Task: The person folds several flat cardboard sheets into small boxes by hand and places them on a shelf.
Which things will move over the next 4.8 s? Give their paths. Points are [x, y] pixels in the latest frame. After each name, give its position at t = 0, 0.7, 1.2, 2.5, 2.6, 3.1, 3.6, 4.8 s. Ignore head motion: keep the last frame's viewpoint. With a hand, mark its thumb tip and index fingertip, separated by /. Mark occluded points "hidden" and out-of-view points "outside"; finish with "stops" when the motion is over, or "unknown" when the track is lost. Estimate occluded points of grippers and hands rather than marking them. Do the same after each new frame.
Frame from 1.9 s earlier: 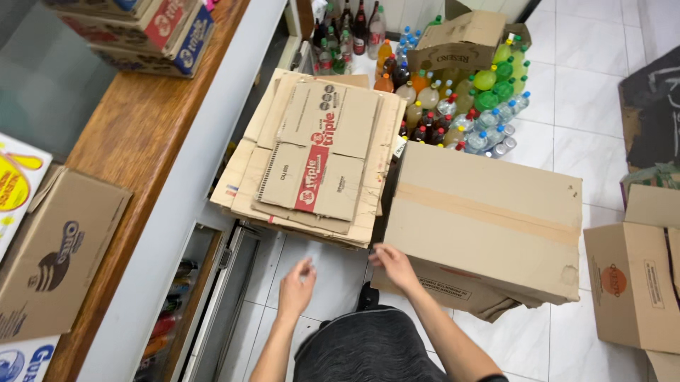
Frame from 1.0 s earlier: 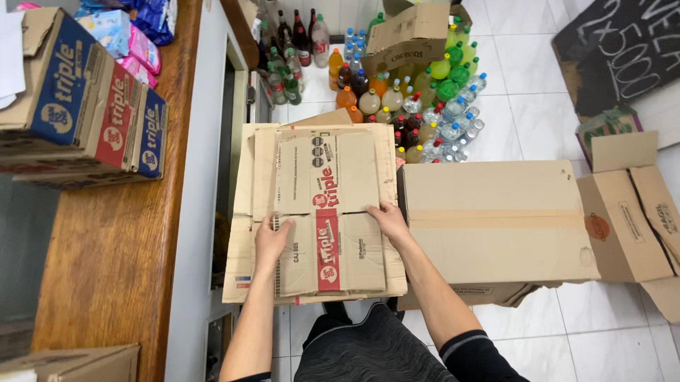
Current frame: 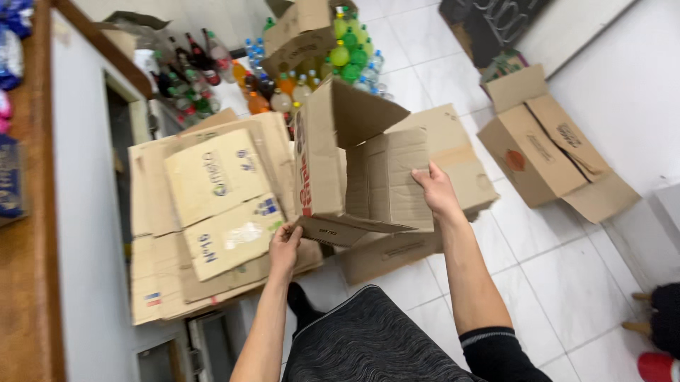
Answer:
small brown cardboard box with red "triple" print: [359, 164] [410, 174] [425, 142] [409, 145] [409, 145] [407, 151] [418, 148] [417, 155]
left hand: [300, 227]/[297, 225] [399, 211]/[406, 185] [398, 178]/[395, 180] [404, 143]/[387, 117] [391, 152]/[361, 128] [376, 160]/[353, 142] [407, 179]/[393, 147] [405, 172]/[401, 146]
right hand: [415, 171]/[419, 155] [445, 148]/[438, 141] [451, 133]/[487, 108] [436, 151]/[432, 148] [431, 146]/[422, 123] [415, 142]/[407, 130] [411, 186]/[395, 157] [411, 184]/[404, 156]

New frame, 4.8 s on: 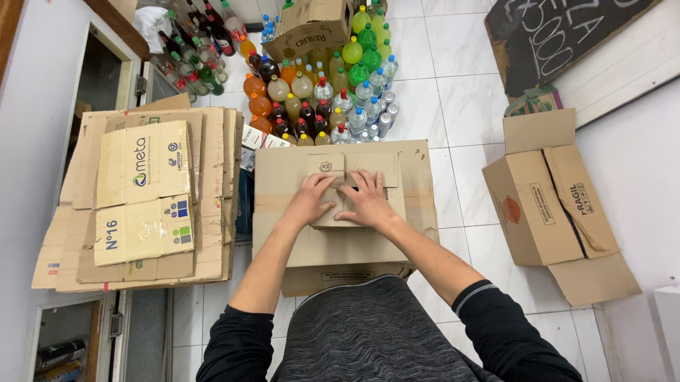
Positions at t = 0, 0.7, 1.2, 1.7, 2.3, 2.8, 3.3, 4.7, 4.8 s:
left hand: [335, 206]/[338, 177] [317, 178]/[306, 178] [293, 180]/[302, 175] [324, 223]/[317, 191] [323, 207]/[337, 164] [325, 199]/[313, 162] [303, 206]/[294, 182] [330, 195]/[325, 187] [333, 202]/[329, 190]
right hand: [335, 221]/[339, 189] [402, 173]/[407, 173] [425, 168]/[412, 165] [410, 196]/[405, 187] [402, 207]/[405, 191] [381, 202]/[374, 190] [376, 185]/[355, 149] [356, 238]/[354, 220] [353, 239]/[349, 219]

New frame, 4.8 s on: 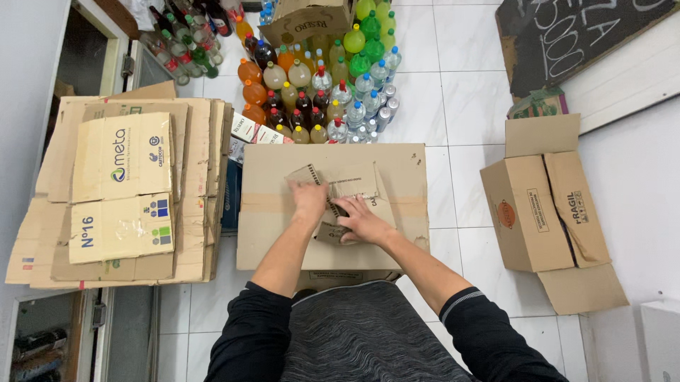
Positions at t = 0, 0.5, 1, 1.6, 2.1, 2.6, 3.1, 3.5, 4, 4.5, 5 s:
small brown cardboard box with red "triple" print: [345, 199] [346, 200] [349, 199] [270, 211] [110, 378] outside outside outside outside outside outside
left hand: [324, 203]/[321, 190] [332, 221]/[332, 199] [331, 230]/[312, 210] [245, 269]/[212, 253] outside outside outside outside outside outside outside
right hand: [342, 244]/[339, 224] [338, 231]/[339, 201] [382, 212]/[389, 207] [334, 205]/[332, 193] [161, 342]/[168, 310] outside outside outside outside outside outside

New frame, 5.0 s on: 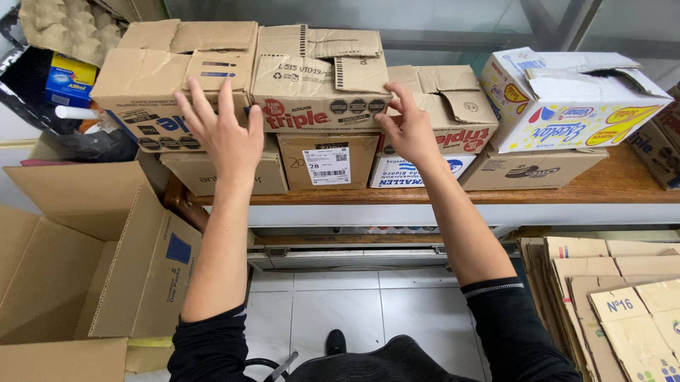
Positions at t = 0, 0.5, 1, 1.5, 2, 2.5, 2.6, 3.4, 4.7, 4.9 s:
small yellowish "meta" N°16 cardboard box: [641, 333] [641, 333] [641, 333] [641, 333] [641, 333] [641, 333] [641, 333] [649, 332] outside outside
left hand: [254, 108]/[230, 80] [254, 107]/[247, 91] [255, 110]/[237, 84] [302, 148]/[300, 133] [441, 332]/[439, 328] outside outside [636, 303]/[623, 283] outside outside
right hand: [377, 116]/[384, 87] [390, 113]/[391, 90] [386, 117]/[391, 89] [410, 152]/[415, 137] [465, 364]/[467, 380] outside outside [671, 380]/outside outside outside

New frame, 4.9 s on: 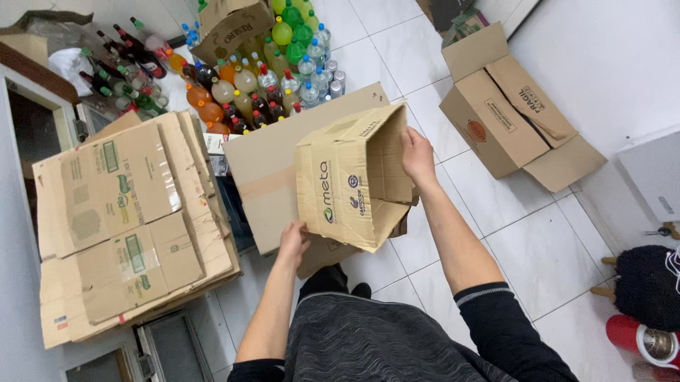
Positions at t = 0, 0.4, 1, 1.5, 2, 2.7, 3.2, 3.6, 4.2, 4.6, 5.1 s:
small yellowish "meta" N°16 cardboard box: [353, 178] [361, 163] [345, 126] [328, 135] [330, 139] [325, 141] [329, 142] [334, 142] [335, 146] [333, 143] [324, 142]
left hand: [303, 221]/[304, 220] [331, 195]/[331, 174] [347, 163]/[332, 166] [340, 147]/[327, 151] [328, 149]/[311, 140] [306, 140]/[276, 118] [291, 150]/[272, 126] [301, 158]/[301, 141] [313, 155]/[301, 142] [312, 142]/[303, 135] [304, 146]/[284, 137]
right hand: [402, 135]/[400, 129] [358, 115]/[352, 114] [366, 115]/[391, 83] [390, 122]/[380, 121] [392, 117]/[383, 115] [364, 132]/[348, 115] [347, 135]/[329, 130] [340, 180]/[320, 151] [342, 185]/[329, 164] [334, 176]/[313, 147] [338, 128]/[339, 111]

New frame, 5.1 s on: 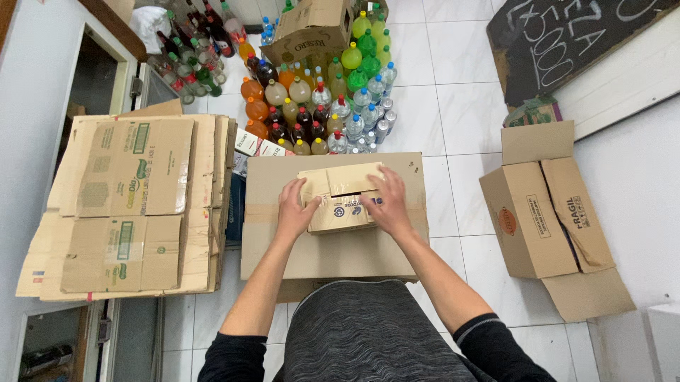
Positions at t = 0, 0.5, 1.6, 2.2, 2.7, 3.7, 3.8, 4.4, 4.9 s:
left hand: [319, 198]/[305, 180] [289, 183]/[303, 189] [335, 215]/[335, 176] [327, 215]/[314, 181] [310, 215]/[306, 178] [304, 231]/[306, 218] [309, 222]/[303, 217] [325, 210]/[315, 187] [332, 228]/[324, 201]
right hand: [358, 195]/[367, 176] [413, 182]/[395, 188] [394, 206]/[393, 202] [362, 216]/[367, 198] [372, 211]/[350, 175] [352, 244]/[343, 216] [352, 246]/[344, 220] [349, 249]/[343, 220] [340, 239]/[338, 214]

